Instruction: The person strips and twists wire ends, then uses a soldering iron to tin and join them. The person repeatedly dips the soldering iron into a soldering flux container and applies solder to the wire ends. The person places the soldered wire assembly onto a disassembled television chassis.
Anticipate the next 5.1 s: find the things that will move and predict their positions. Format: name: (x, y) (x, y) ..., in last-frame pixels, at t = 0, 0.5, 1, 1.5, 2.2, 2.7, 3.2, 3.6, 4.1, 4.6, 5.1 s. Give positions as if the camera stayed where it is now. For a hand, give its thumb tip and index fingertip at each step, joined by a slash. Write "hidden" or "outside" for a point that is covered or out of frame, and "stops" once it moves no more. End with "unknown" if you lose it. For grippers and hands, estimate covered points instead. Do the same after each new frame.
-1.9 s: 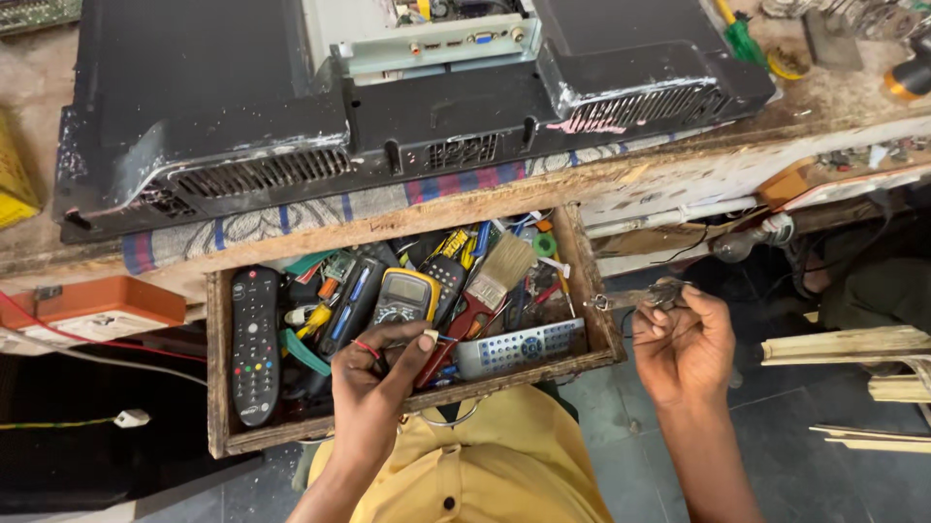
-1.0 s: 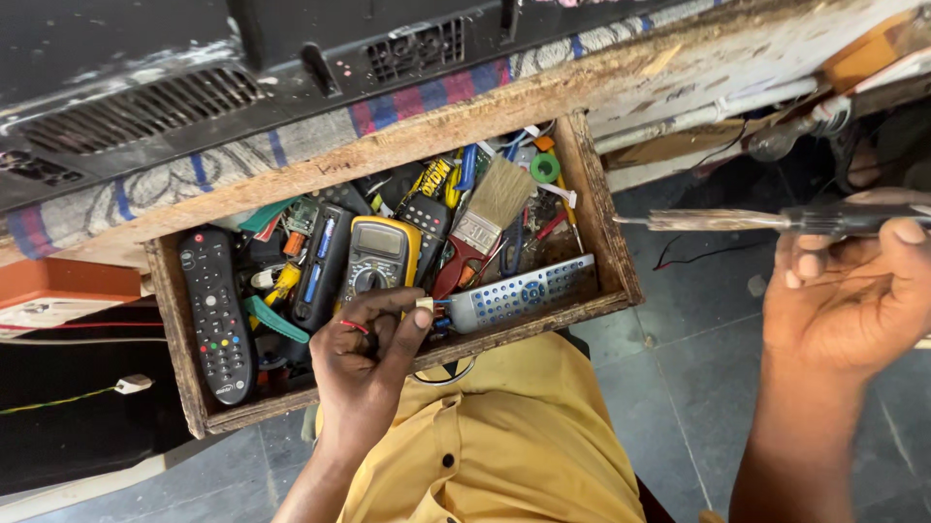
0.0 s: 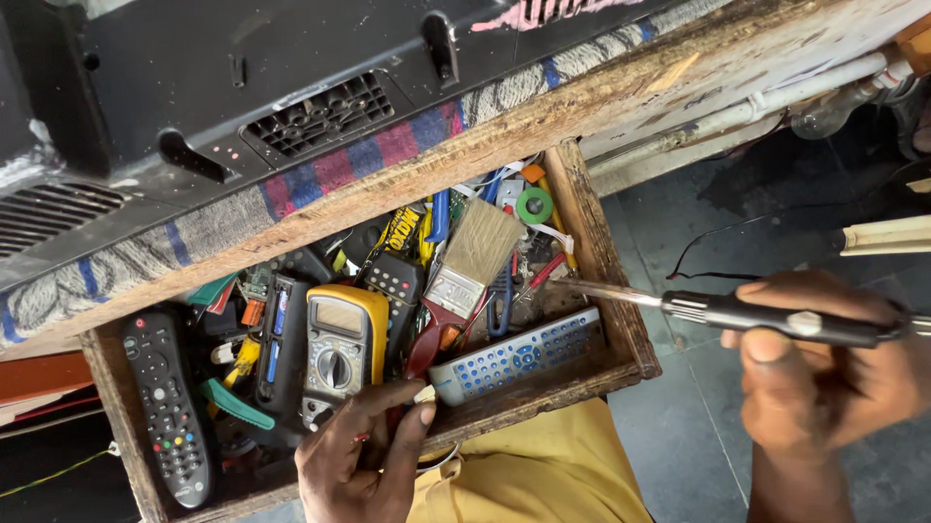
black-handled soldering iron: (713, 309) (628, 305) (596, 308) (585, 307) (641, 296) (611, 305) (590, 325) (594, 331) stops
small white connector with blue wire stub: (425, 395) (411, 387) (384, 404) (372, 414) (374, 407) (384, 400) (404, 393) (413, 396) stops
cable with red and black wire ends: (364, 436) (362, 436) (345, 436) (340, 439) (342, 431) (338, 406) (354, 417) (359, 410) stops
left hand: (421, 408)/(408, 381) (408, 402)/(396, 379) (385, 419)/(368, 398) (376, 428)/(360, 405) (374, 424)/(367, 398) (369, 411)/(383, 379) (394, 398)/(405, 372) (403, 402)/(413, 379) stops
right hand: (759, 328)/(766, 296) (656, 314)/(676, 288) (617, 307)/(645, 287) (607, 311)/(637, 292) (695, 289)/(697, 286) (681, 290)/(649, 291) (656, 311)/(628, 306) (658, 319)/(631, 307) (651, 321)/(624, 316) stops

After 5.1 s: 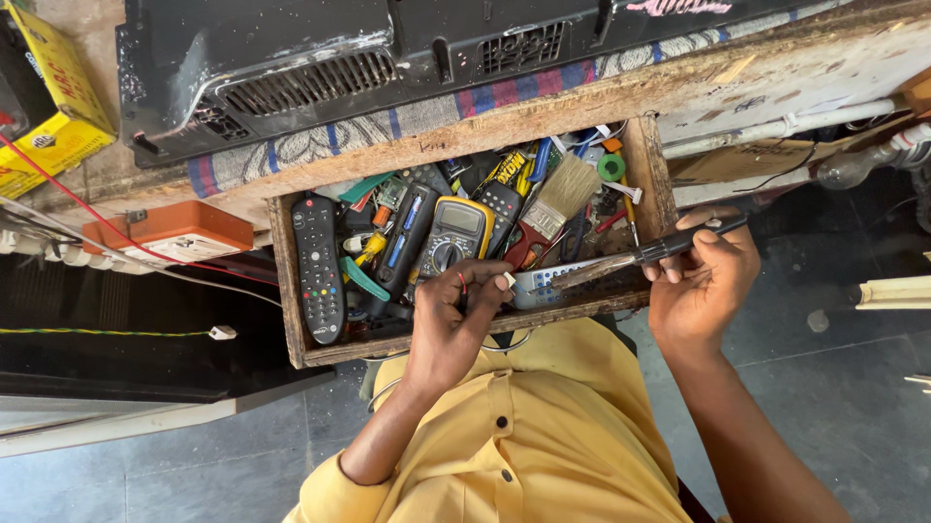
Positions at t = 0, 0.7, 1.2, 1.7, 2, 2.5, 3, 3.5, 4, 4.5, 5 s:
black-handled soldering iron: (655, 250) (650, 251) (654, 251) (756, 238) (800, 235) (788, 226) (770, 222) (763, 223) (757, 228) stops
small white connector with blue wire stub: (506, 280) (508, 278) (507, 280) (507, 279) (512, 275) (495, 277) (565, 257) (586, 202) (602, 213) (601, 201) (602, 211)
cable with red and black wire ends: (463, 283) (463, 282) (462, 279) (459, 287) (463, 284) (462, 290) (512, 281) (511, 306) stops
left hand: (501, 279)/(506, 267) (501, 279)/(506, 269) (501, 279)/(506, 269) (501, 280)/(504, 268) (503, 279)/(503, 266) (489, 285)/(490, 269) (547, 262)/(556, 247) (572, 214)/(576, 190) (590, 219)/(593, 203) (587, 211)/(590, 186) (585, 222)/(591, 197)
right hand: (709, 238)/(689, 237) (707, 239)/(686, 238) (706, 240)/(686, 237) (829, 234)/(806, 235) (870, 237)/(850, 238) (854, 231)/(850, 220) (824, 245)/(835, 229) (819, 241)/(820, 231) (809, 243)/(810, 235) (806, 242)/(806, 234) (805, 236)/(805, 225)

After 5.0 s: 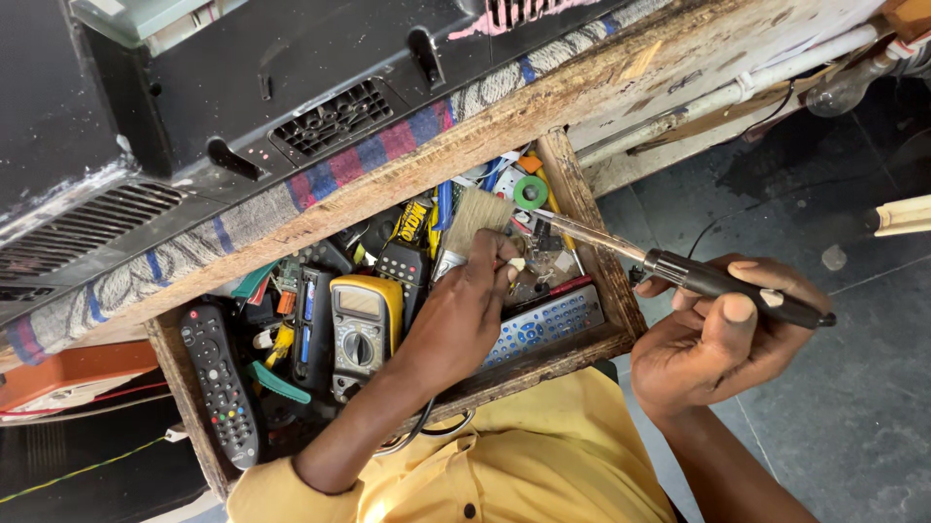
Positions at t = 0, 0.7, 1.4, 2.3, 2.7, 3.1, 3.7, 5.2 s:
black-handled soldering iron: (681, 272) (653, 293) (600, 274) (594, 288) (584, 301) (604, 291) (624, 282) (630, 274)
small white connector with blue wire stub: (516, 263) (433, 321) (426, 336) (423, 347) stops
cable with red and black wire ends: (425, 413) (394, 348) (382, 356) (384, 361) (385, 360) (382, 373) (383, 365) (384, 361)
left hand: (501, 279)/(499, 251) (428, 331)/(428, 318) (423, 350)/(417, 337) (420, 360)/(410, 344) stops
right hand: (742, 293)/(745, 266) (710, 306)/(716, 280) (629, 266)/(640, 256) (623, 292)/(629, 265) (599, 319)/(624, 283) (637, 297)/(656, 270) (626, 282)/(668, 260) (628, 275)/(672, 250)

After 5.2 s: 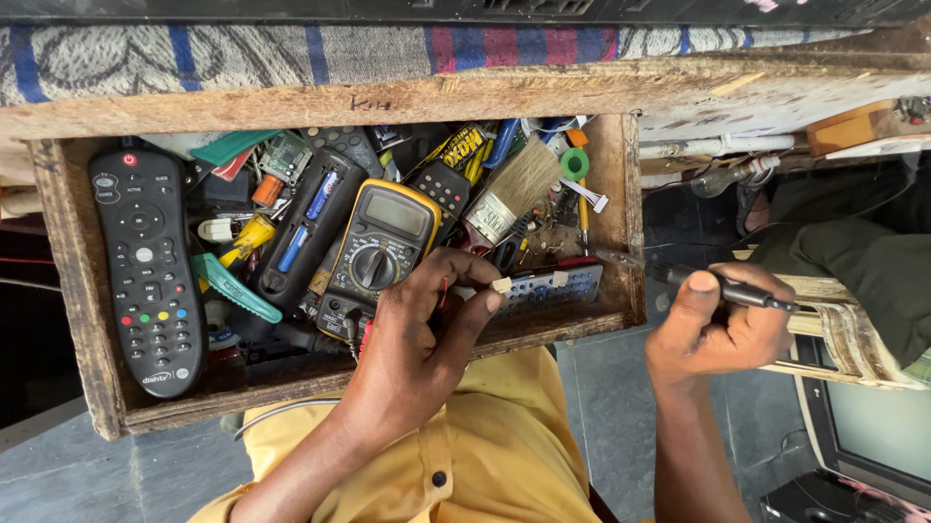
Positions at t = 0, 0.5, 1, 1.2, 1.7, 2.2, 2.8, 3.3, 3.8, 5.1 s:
black-handled soldering iron: (687, 278) (687, 278) (673, 279) (672, 277) (673, 279) (668, 277) (672, 281) (671, 278) (666, 281) (701, 276)
small white connector with blue wire stub: (502, 285) (503, 282) (501, 283) (501, 282) (501, 282) (501, 279) (500, 279) (500, 279) (502, 278) (521, 287)
cable with red and black wire ends: (444, 288) (446, 284) (444, 284) (443, 283) (444, 283) (444, 281) (444, 281) (445, 281) (446, 278) (469, 273)
left hand: (491, 298)/(488, 281) (492, 297)/(487, 278) (489, 297)/(486, 278) (490, 298)/(485, 277) (490, 296)/(485, 275) (491, 293)/(485, 272) (489, 295)/(485, 274) (490, 293)/(485, 273) (490, 292)/(485, 271) (509, 291)/(507, 283)
right hand: (703, 276)/(721, 269) (704, 279)/(723, 274) (687, 276)/(710, 268) (691, 277)/(711, 269) (690, 282)/(709, 274) (684, 281)/(706, 272) (687, 281)/(711, 271) (687, 280)/(710, 271) (678, 286)/(704, 272) (784, 265)/(753, 273)

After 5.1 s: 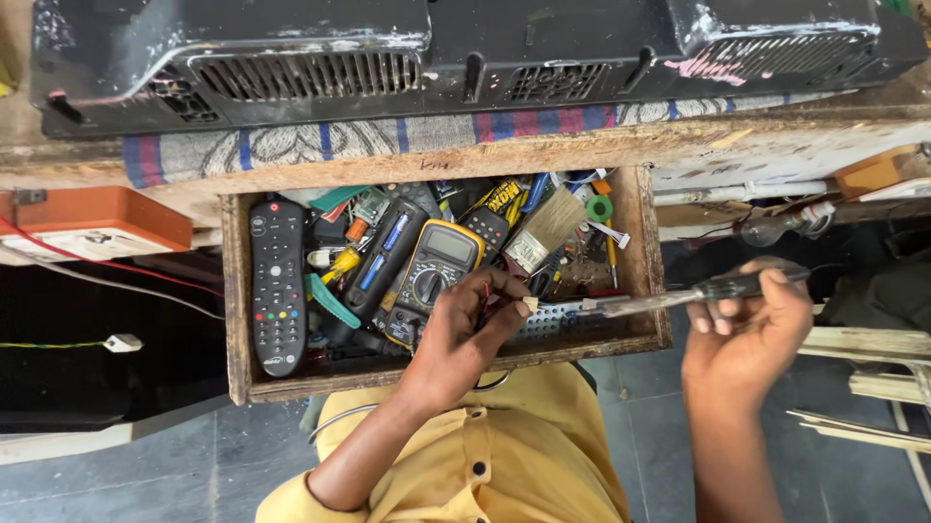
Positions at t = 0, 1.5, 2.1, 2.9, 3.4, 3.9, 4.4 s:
black-handled soldering iron: (706, 292) (668, 292) (667, 293) (683, 293) (917, 298) (690, 296) (675, 297)
right hand: (782, 278)/(755, 287) (725, 282)/(709, 282) (723, 281)/(707, 281) (742, 280)/(727, 282) outside (747, 284)/(729, 284) (734, 284)/(719, 284)

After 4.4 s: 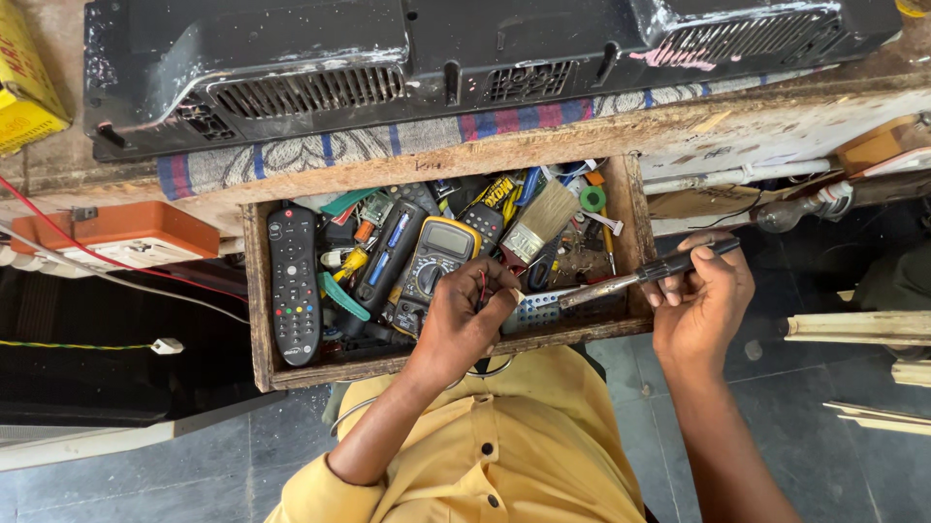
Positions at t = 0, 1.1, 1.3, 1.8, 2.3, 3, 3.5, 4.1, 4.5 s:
black-handled soldering iron: (652, 270) outside outside outside hidden hidden hidden hidden hidden
small white connector with blue wire stub: (516, 295) (503, 305) (495, 303) (507, 308) (528, 311) (586, 128) (559, 34) stops
cable with red and black wire ends: (484, 283) (475, 290) (466, 291) (476, 298) (495, 297) (488, 298) (493, 297) (515, 310) (538, 304)
left hand: (511, 295)/(512, 294) (505, 301)/(505, 303) (496, 303)/(499, 302) (507, 307)/(510, 308) (528, 309)/(526, 309) (490, 310)/(496, 267) (487, 312)/(491, 263) (513, 334)/(533, 277) (534, 324)/(530, 321)
right hand: (705, 253)/(692, 254) outside outside outside unknown

